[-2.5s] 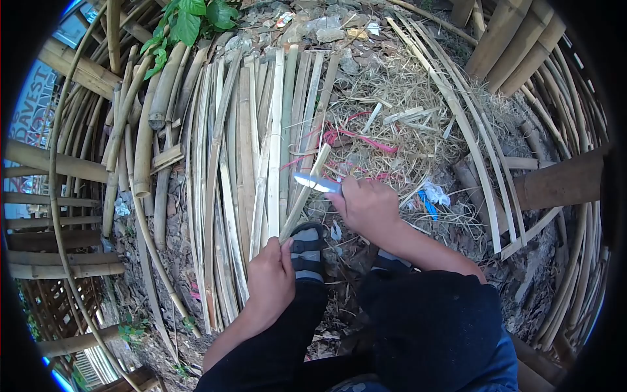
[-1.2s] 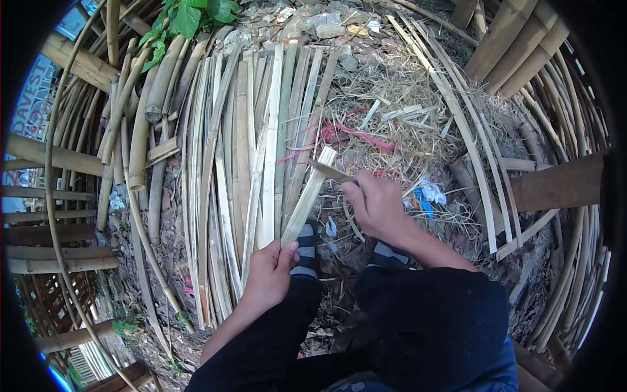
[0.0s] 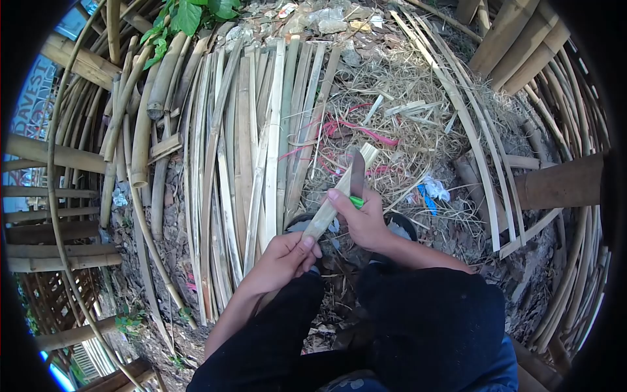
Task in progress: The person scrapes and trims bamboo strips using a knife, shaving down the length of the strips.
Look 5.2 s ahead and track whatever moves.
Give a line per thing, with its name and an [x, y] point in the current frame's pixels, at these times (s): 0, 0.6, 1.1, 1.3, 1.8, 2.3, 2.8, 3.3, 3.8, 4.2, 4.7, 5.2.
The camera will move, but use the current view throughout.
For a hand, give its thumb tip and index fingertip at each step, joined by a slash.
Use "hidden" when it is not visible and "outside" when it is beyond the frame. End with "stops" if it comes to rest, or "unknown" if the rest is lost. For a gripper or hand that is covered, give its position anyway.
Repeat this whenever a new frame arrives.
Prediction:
pale flat bamboo strip: [324, 216] [331, 199] [320, 185] [319, 186] [319, 194] [315, 182] [314, 186] [307, 190] [317, 178] [317, 187] [319, 191] [309, 184]
green-handled knife: [358, 182] [400, 132] [341, 170] [343, 164] [353, 158] [326, 190] [335, 169] [406, 106] [307, 196] [327, 174] [333, 173] [384, 132]
left hand: [309, 237]/[320, 253] [302, 245]/[303, 251] [291, 239]/[289, 237] [290, 239]/[287, 240] [291, 242]/[288, 245] [281, 243]/[280, 236] [278, 244]/[278, 231] [273, 250]/[273, 238] [287, 241]/[289, 245] [291, 245]/[287, 261] [294, 245]/[289, 261] [285, 248]/[290, 265]
right hand: [330, 193]/[323, 197] [389, 143]/[379, 154] [346, 181]/[365, 179] [350, 175]/[371, 171] [367, 155]/[387, 155] [342, 192]/[359, 191] [342, 178]/[361, 167] [404, 120]/[414, 133] [323, 199]/[341, 196] [335, 181]/[355, 177] [339, 179]/[360, 173] [391, 142]/[399, 152]

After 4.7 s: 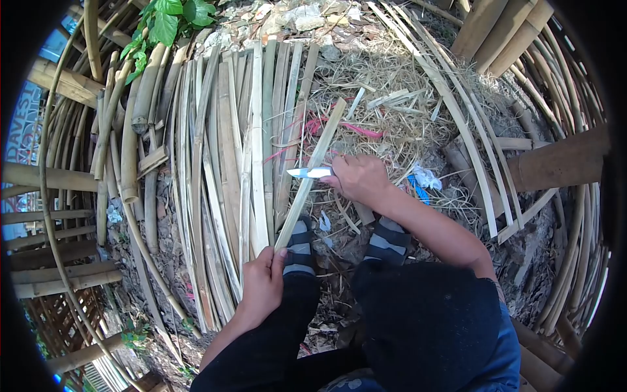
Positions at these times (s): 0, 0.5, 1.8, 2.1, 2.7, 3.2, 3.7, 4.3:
pale flat bamboo strip: [303, 192] [293, 186] [313, 169] [310, 169] [316, 169] [316, 167] [318, 169] [324, 179]
green-handled knife: [316, 172] [365, 126] [291, 245] [307, 208] [299, 230] [321, 194] [336, 166] [348, 168]
left hand: [282, 249]/[279, 265] [274, 253]/[281, 269] [287, 243]/[295, 254] [280, 236]/[293, 259] [283, 238]/[295, 261] stops
right hand: [322, 178]/[344, 170] [373, 135]/[382, 145] [296, 250]/[318, 233] [311, 219]/[334, 212] [307, 233]/[329, 222] [324, 203]/[347, 193] [336, 175]/[356, 164] [347, 172]/[380, 166]

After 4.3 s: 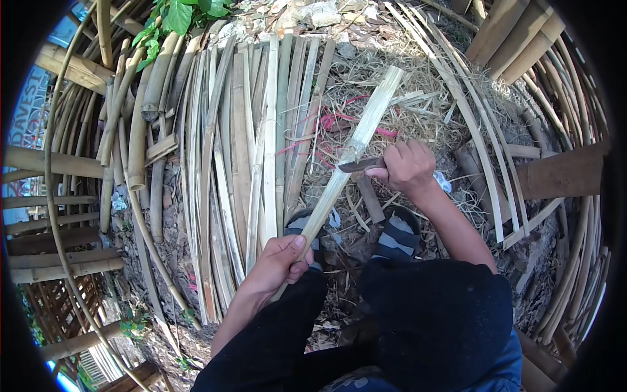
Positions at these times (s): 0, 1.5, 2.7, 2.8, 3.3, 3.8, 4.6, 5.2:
pale flat bamboo strip: [342, 173] [353, 168] [348, 138] [352, 138] [349, 140] [354, 142] [357, 162] [356, 149]
green-handled knife: [365, 165] [344, 205] [312, 230] [315, 232] [311, 223] [314, 227] [397, 110] [315, 229]
left hand: [301, 233]/[309, 259] [297, 238]/[310, 266] [301, 233]/[305, 252] [302, 234]/[305, 254] [298, 229]/[304, 259] [302, 234]/[305, 263] [300, 247]/[300, 277] [305, 242]/[303, 265]
right hand: [365, 168]/[397, 164] [325, 224]/[319, 214] [315, 236]/[336, 224] [317, 236]/[338, 223] [322, 225]/[340, 214] [319, 236]/[343, 222] [402, 124]/[407, 136] [320, 236]/[341, 221]

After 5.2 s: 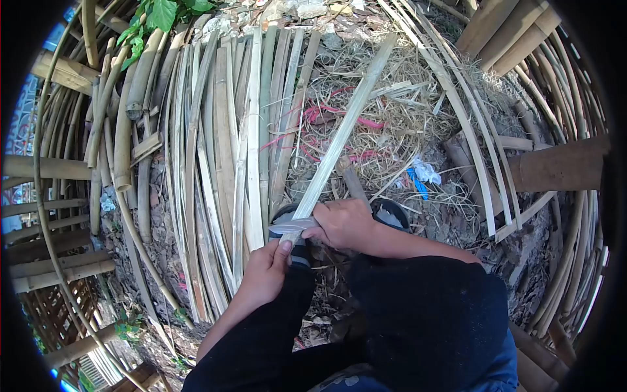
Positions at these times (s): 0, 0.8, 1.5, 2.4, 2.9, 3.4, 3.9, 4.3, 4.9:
pale flat bamboo strip: [339, 142] [341, 143] [337, 154] [332, 136] [333, 150] [337, 135] [335, 133] [331, 132] [329, 130]
green-handled knife: [298, 226] [299, 229] [363, 115] [308, 207] [366, 112] [291, 238] [294, 233] [303, 221] [312, 212]
left hand: [288, 240]/[287, 263] [288, 246]/[286, 264] [287, 253]/[283, 268] [287, 244]/[287, 258] [286, 252]/[286, 265] [289, 247]/[288, 261] [288, 242]/[290, 253] stops
right hand: [303, 233]/[325, 217] [304, 233]/[328, 224] [370, 134]/[381, 145] [311, 212]/[336, 202] [368, 128]/[376, 143] [295, 247]/[318, 231] [299, 239]/[325, 226] [304, 231]/[330, 220] [312, 221]/[337, 213]

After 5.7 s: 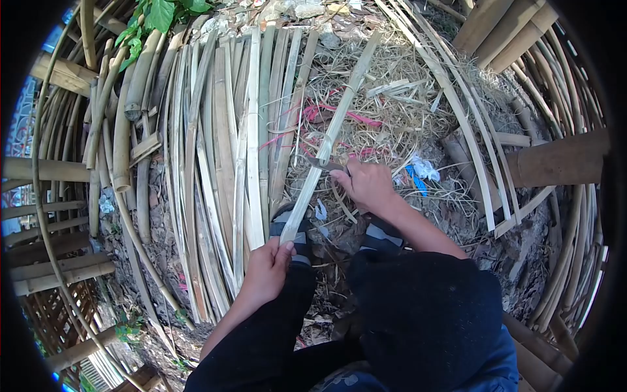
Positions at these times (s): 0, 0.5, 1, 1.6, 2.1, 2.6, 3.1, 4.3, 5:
pale flat bamboo strip: [329, 138] [328, 143] [333, 148] [336, 142] [337, 145] [351, 145] [338, 139] [327, 143] [338, 145]
green-handled knife: [327, 165] [345, 129] [363, 103] [372, 91] [369, 91] [417, 68] [391, 126] [325, 168] [312, 201]
right hand: [333, 171]/[354, 173] [352, 138]/[369, 150] [370, 110]/[381, 128] [380, 100]/[384, 121] [375, 93]/[389, 106] [413, 77]/[423, 94] [388, 134]/[387, 138] [331, 178]/[353, 175] [319, 208]/[344, 200]

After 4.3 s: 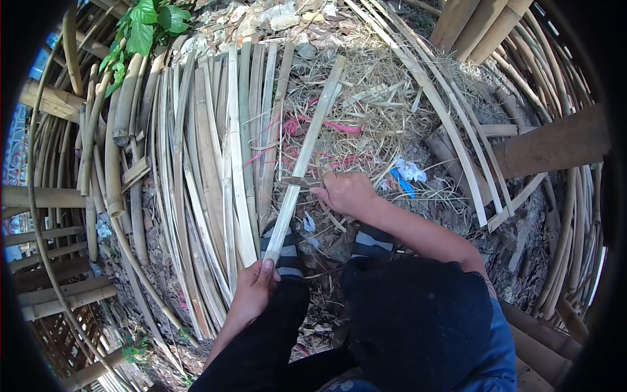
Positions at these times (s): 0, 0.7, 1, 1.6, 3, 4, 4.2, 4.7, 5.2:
pale flat bamboo strip: [305, 157] [316, 158] [310, 169] [321, 163] [320, 147] [308, 140] [301, 141] [306, 141] [294, 145]
green-handled knife: [306, 181] [294, 216] [320, 160] [349, 123] [293, 208] [282, 198] [276, 202] [275, 212] [286, 181]
left hand: [268, 258]/[277, 279] [273, 261]/[281, 281] [269, 265]/[278, 284] [275, 265]/[281, 285] [274, 251]/[275, 267] [266, 246]/[264, 256] [264, 247]/[260, 255] [266, 248]/[263, 257] [264, 252]/[262, 261]
right hand: [313, 191]/[335, 186] [302, 222]/[327, 212] [318, 179]/[341, 178] [359, 131]/[374, 141] [304, 215]/[327, 208] [291, 208]/[316, 203] [285, 211]/[310, 206] [287, 216]/[309, 213] [292, 198]/[314, 194]

